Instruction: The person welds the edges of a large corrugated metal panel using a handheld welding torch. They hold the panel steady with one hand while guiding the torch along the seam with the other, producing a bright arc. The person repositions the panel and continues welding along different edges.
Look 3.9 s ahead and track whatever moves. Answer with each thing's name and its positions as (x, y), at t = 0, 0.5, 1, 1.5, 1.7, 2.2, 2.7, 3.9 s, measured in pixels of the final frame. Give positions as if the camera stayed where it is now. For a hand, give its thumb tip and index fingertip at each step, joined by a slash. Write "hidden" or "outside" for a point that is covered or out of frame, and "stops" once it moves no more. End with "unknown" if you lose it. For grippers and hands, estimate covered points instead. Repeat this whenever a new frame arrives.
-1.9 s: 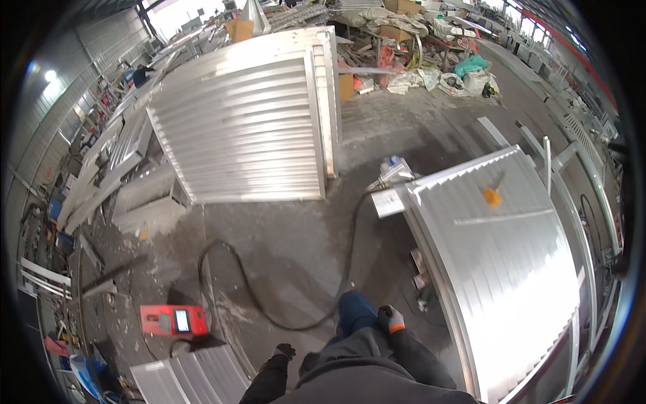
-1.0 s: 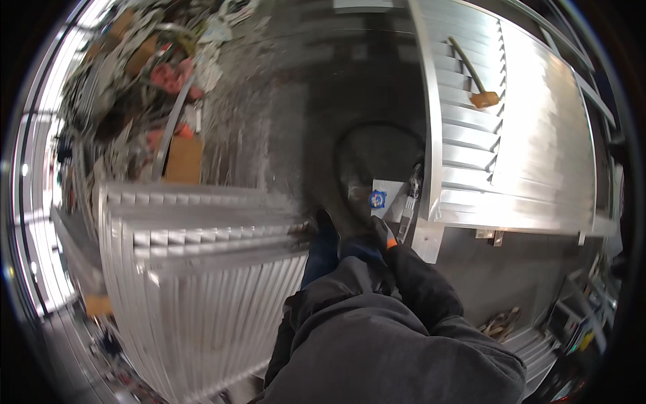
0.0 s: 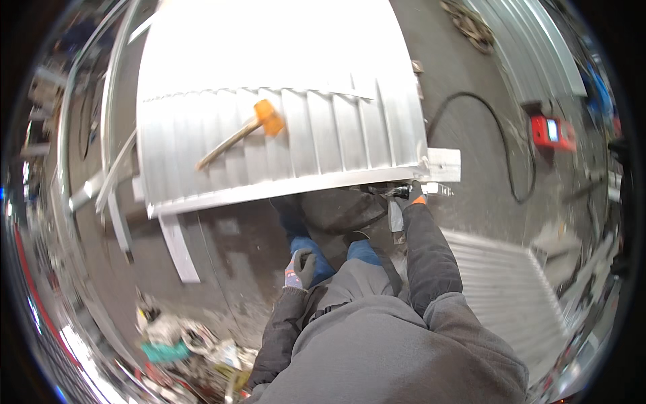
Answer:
silver handheld laser welding gun: (426, 189) (395, 221) (341, 214) (336, 211) (345, 199) (392, 121) (346, 148) (362, 140)
left hand: (313, 258)/(311, 252) (322, 244)/(329, 210) (287, 248)/(289, 235) (284, 237)/(290, 228) (280, 229)/(290, 221) (303, 158)/(307, 169) (288, 170)/(288, 174) (310, 144)/(299, 163)
right hand: (405, 182)/(403, 180) (363, 223)/(367, 222) (310, 219)/(313, 218) (303, 212)/(307, 213) (306, 204)/(311, 205) (335, 137)/(368, 141) (342, 140)/(368, 154) (377, 134)/(402, 145)

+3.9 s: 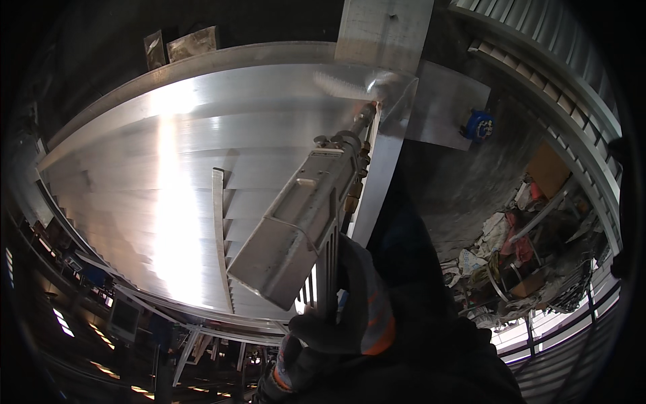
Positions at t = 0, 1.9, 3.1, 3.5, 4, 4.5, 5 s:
silver handheld laser welding gun: (303, 227) (308, 226) (303, 243) (298, 247) (311, 215) (310, 233) (307, 230)
left hand: (305, 324)/(324, 312) (318, 320)/(326, 295) (311, 318)/(332, 303) (332, 332)/(333, 320) (332, 326)/(340, 312) (338, 335)/(334, 318) (314, 334)/(325, 316)
right hand: (300, 322)/(326, 234) (299, 309)/(322, 241) (296, 320)/(309, 262) (295, 327)/(298, 288) (303, 303)/(321, 250) (297, 317)/(314, 251) (292, 311)/(306, 264)

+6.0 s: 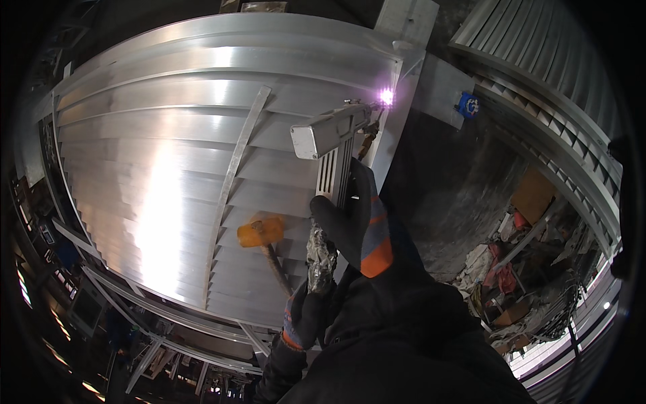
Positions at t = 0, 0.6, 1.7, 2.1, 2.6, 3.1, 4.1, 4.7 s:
silver handheld laser welding gun: (336, 136) (335, 143) (332, 165) (329, 172) (312, 182) (318, 171) (319, 174) (317, 183)
left hand: (331, 293)/(330, 289) (317, 291)/(329, 286) (313, 306)/(325, 294) (312, 308)/(325, 302) (307, 315)/(315, 303) (315, 311)/(315, 299) (317, 314)/(314, 300) (306, 314)/(314, 303)
right hand: (314, 203)/(339, 165) (316, 209)/(337, 171) (309, 233)/(330, 194) (308, 241)/(330, 202) (289, 260)/(311, 215) (296, 241)/(315, 207) (298, 241)/(315, 210) (299, 250)/(315, 217)

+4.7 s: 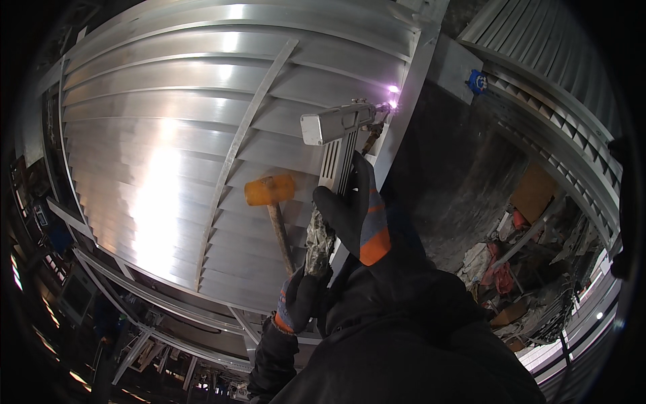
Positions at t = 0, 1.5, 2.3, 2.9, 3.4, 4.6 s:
silver handheld laser welding gun: (340, 128) (335, 153) (328, 157) (331, 154) (330, 155) (325, 171)
left hand: (318, 279)/(326, 269) (308, 290)/(322, 283) (306, 286)/(321, 280) (325, 296)/(319, 280) (326, 297)/(318, 278) (305, 296)/(317, 286)
right hand: (319, 193)/(337, 162) (310, 222)/(329, 186) (308, 219)/(324, 190) (310, 214)/(328, 185) (309, 216)/(326, 186) (305, 233)/(321, 201)

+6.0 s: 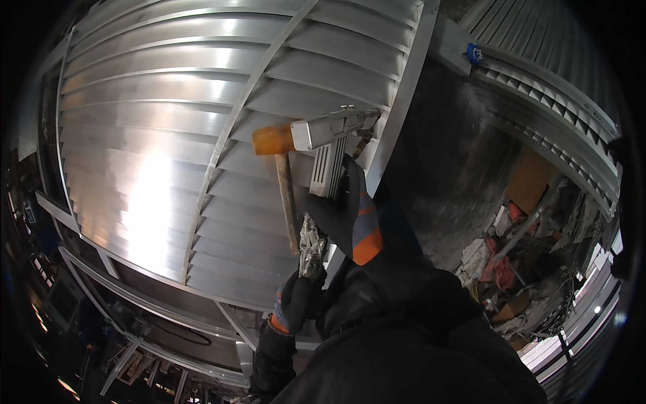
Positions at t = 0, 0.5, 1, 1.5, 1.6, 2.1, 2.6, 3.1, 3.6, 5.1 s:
silver handheld laser welding gun: (330, 135) (335, 131) (336, 128) (335, 135) (336, 136) (335, 143) (332, 150) (328, 159) (325, 167) (346, 207)
left hand: (305, 275)/(321, 273) (309, 266)/(326, 265) (318, 268)/(327, 263) (312, 267)/(328, 270) (311, 268)/(327, 271) (309, 274)/(324, 275) (306, 280)/(322, 279) (306, 286)/(321, 285) (305, 296)/(322, 294) (336, 291)/(334, 275)
right hand: (306, 198)/(328, 161) (313, 189)/(332, 162) (318, 184)/(338, 157) (317, 190)/(335, 161) (318, 191)/(336, 159) (313, 201)/(332, 171) (311, 211)/(328, 181) (309, 222)/(324, 189) (305, 232)/(327, 194) (325, 277)/(346, 245)

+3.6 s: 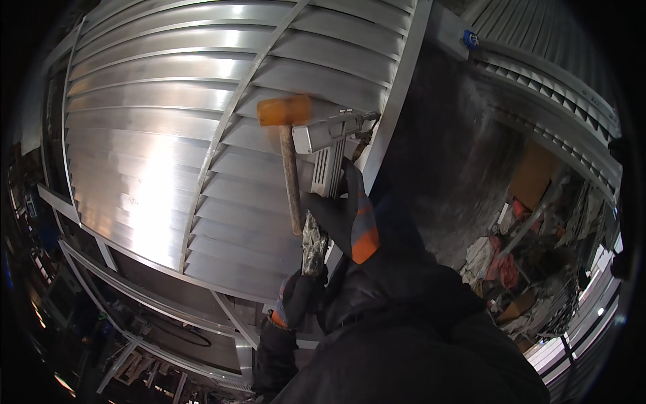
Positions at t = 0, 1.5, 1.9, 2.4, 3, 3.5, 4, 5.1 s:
silver handheld laser welding gun: (329, 137) (350, 173) (338, 182) (286, 165) (324, 133) (325, 152) (332, 144) (330, 148)
left hand: (308, 275)/(325, 275) (340, 274)/(338, 258) (325, 282)/(327, 272) (305, 291)/(311, 289) (314, 278)/(317, 270) (311, 285)/(316, 280) (324, 286)/(321, 279) (310, 282)/(316, 280)
right hand: (309, 199)/(331, 161) (329, 246)/(352, 207) (315, 275)/(341, 229) (276, 251)/(304, 196) (306, 197)/(328, 160) (310, 207)/(330, 173) (314, 198)/(332, 171) (313, 201)/(331, 173)

